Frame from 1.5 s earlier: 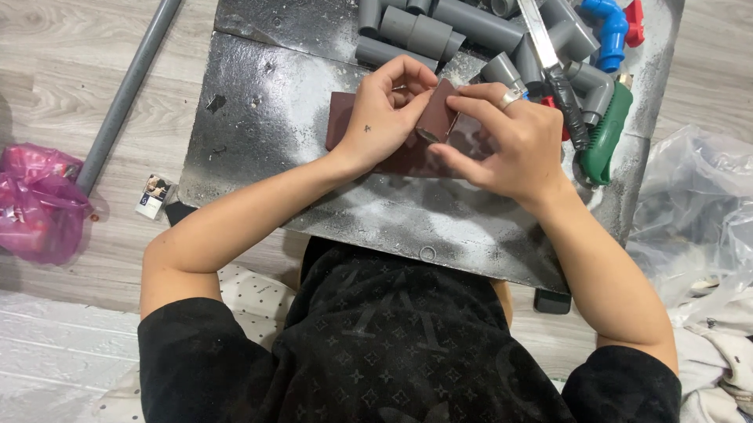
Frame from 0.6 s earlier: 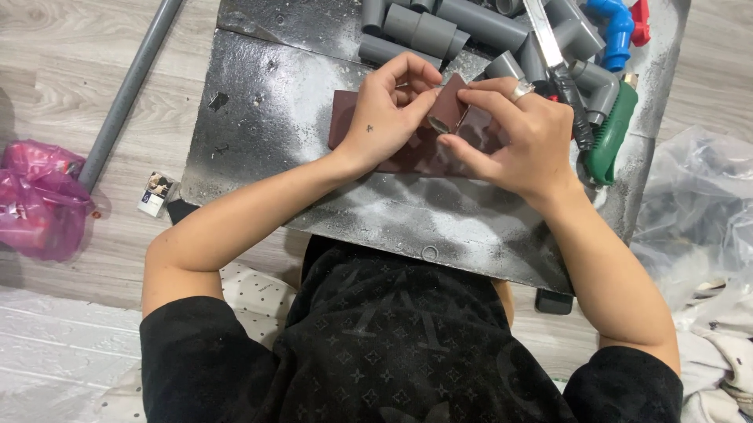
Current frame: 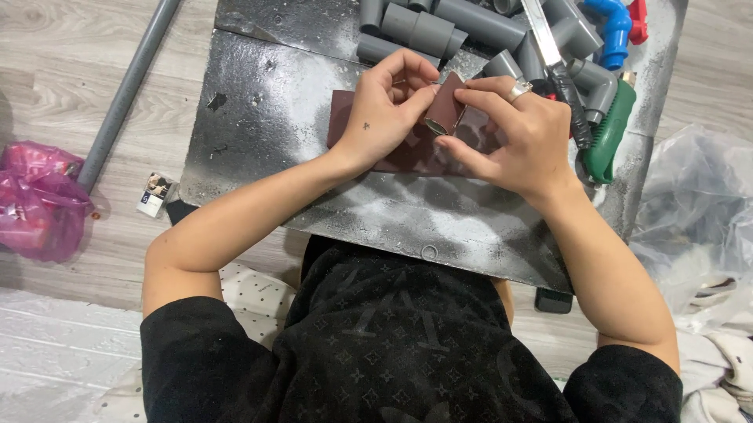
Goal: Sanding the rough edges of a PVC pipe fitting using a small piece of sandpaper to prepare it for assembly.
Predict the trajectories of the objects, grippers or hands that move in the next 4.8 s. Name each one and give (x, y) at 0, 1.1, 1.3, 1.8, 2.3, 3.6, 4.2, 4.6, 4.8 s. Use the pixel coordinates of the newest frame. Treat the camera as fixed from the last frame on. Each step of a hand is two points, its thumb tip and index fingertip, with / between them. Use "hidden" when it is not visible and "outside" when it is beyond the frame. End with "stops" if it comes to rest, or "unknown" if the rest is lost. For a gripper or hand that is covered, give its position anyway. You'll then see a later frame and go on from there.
small rolled piece of brown sandpaper: (445, 107) (445, 104) (448, 108) (443, 113) (439, 113) (433, 112) (417, 117) (413, 103) (412, 103)
left hand: (436, 87)/(432, 83) (434, 84)/(432, 81) (437, 81)/(433, 77) (436, 82)/(434, 82) (438, 85)/(433, 83) (402, 52)/(450, 78) (429, 81)/(453, 94) (438, 111)/(445, 101) (444, 110)/(429, 114)
right hand: (438, 136)/(458, 95) (441, 134)/(459, 89) (439, 138)/(455, 93) (431, 145)/(452, 101) (424, 154)/(465, 84) (429, 144)/(460, 91) (421, 145)/(438, 103) (432, 146)/(436, 122) (439, 143)/(436, 133)

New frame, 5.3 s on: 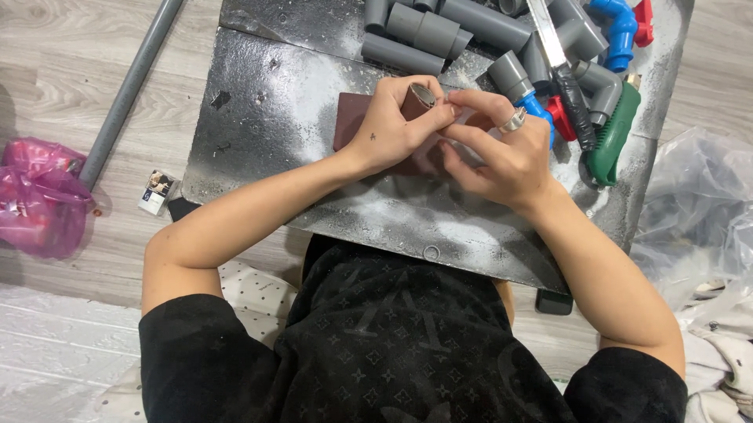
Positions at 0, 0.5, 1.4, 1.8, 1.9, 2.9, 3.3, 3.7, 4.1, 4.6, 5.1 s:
small rolled piece of brown sandpaper: (418, 101) (413, 102) (415, 101) (417, 113) (418, 111) (412, 105) (355, 67) (364, 87) (367, 89) (376, 85) (414, 83)
left hand: (459, 107)/(436, 119) (447, 101)/(416, 124) (441, 101)/(424, 121) (438, 115)/(419, 134) (439, 114)/(420, 133) (448, 105)/(422, 130) (387, 56)/(369, 95) (358, 51)/(360, 76) (355, 57)/(366, 73) (363, 55)/(369, 50) (400, 60)/(400, 46)
right hand: (447, 136)/(447, 129) (444, 135)/(444, 135) (444, 135)/(448, 140) (441, 145)/(446, 145) (438, 142)/(444, 142) (468, 147)/(503, 169) (480, 148)/(501, 182) (522, 150)/(539, 184) (527, 114)/(550, 138) (499, 154)/(511, 177) (490, 154)/(500, 179)

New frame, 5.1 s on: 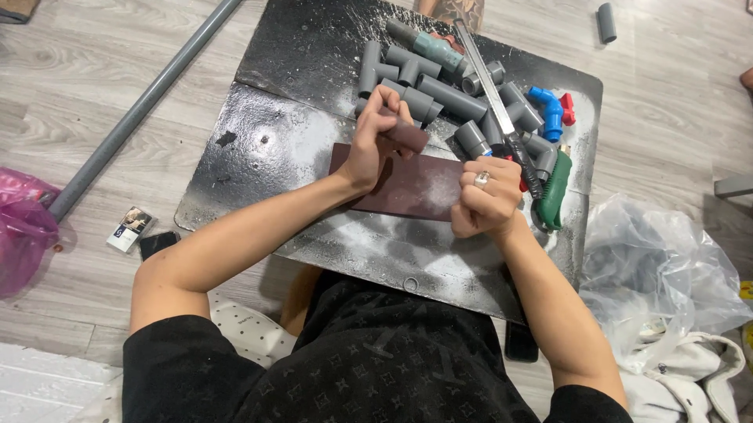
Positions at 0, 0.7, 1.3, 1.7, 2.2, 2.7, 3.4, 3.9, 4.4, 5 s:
small rolled piece of brown sandpaper: (404, 134) (460, 138) (469, 167) (472, 160) (468, 165) (474, 161) (488, 145) (499, 139) (482, 150) (452, 165)
thin gray PVC ring: (408, 144) (408, 144) (409, 144) (421, 152) (445, 167) (452, 162) (447, 146) (443, 143) (446, 153) (439, 149)
left hand: (394, 116)/(393, 107) (451, 153)/(446, 127) (430, 145)/(409, 133) (429, 153)/(424, 139) (447, 167)/(448, 155) (454, 173)/(458, 143) (448, 153)/(448, 120) (445, 151)/(438, 139) (446, 154)/(436, 145) (438, 139)/(442, 136)
right hand: (464, 189)/(472, 210) (468, 146)/(468, 142) (467, 173)/(485, 172) (464, 163)/(491, 164) (456, 165)/(481, 173) (457, 154)/(480, 165) (462, 142)/(496, 145) (475, 130)/(509, 141) (461, 144)/(486, 141) (440, 165)/(455, 160)

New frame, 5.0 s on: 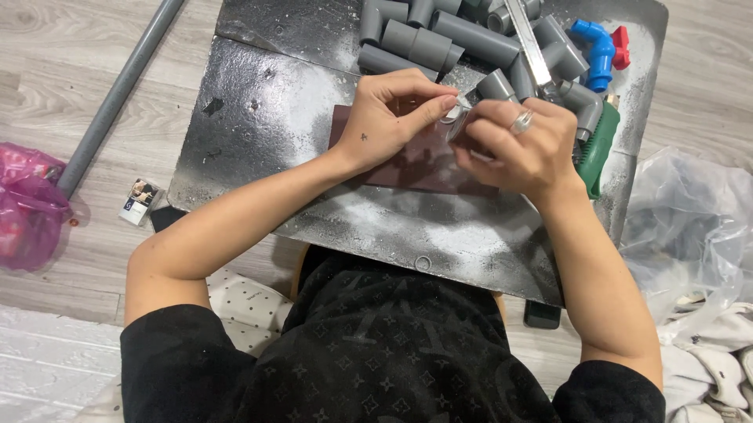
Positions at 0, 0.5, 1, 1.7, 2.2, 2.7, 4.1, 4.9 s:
small rolled piece of brown sandpaper: (468, 135) (464, 139) (460, 142) (450, 132) (443, 137) (447, 141) (466, 134) (457, 146)
right hand: (454, 136)/(472, 129) (446, 144)/(467, 132) (439, 153)/(464, 140) (449, 139)/(455, 117) (459, 119)/(440, 122) (464, 108)/(457, 107) (500, 97)/(490, 87) (487, 109)/(480, 103)

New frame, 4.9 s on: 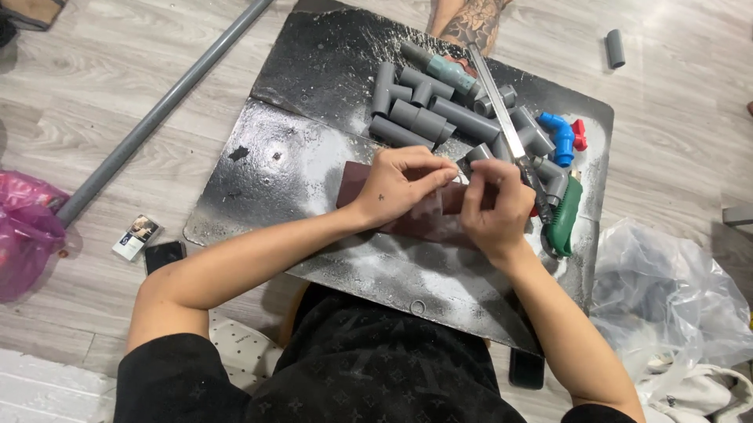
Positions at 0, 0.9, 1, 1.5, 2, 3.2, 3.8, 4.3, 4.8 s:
small rolled piece of brown sandpaper: (456, 199) (471, 185) (470, 190) (461, 196) (457, 191) (463, 185) stops
right hand: (481, 171)/(475, 166) (498, 161)/(494, 148) (497, 166)/(491, 157) (479, 171)/(472, 163) (478, 167)/(473, 158) (484, 162)/(484, 146) (480, 164)/(479, 152) (490, 160)/(488, 147) (487, 163)/(486, 150)

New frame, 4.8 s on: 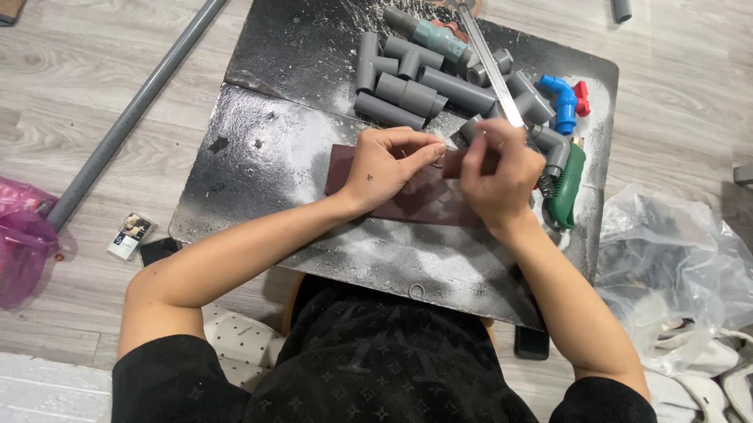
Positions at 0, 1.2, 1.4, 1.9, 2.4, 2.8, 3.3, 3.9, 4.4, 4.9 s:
small rolled piece of brown sandpaper: (455, 165) (457, 161) (448, 170) (437, 177) (450, 171) (441, 175) (450, 172) (440, 176) (450, 167) (435, 178)
right hand: (479, 138)/(476, 125) (480, 136)/(474, 123) (470, 140)/(463, 127) (453, 151)/(447, 139) (469, 143)/(463, 132) (460, 149)/(449, 143) (468, 144)/(460, 136) (459, 148)/(449, 140) (469, 136)/(461, 128) (455, 152)/(447, 146)

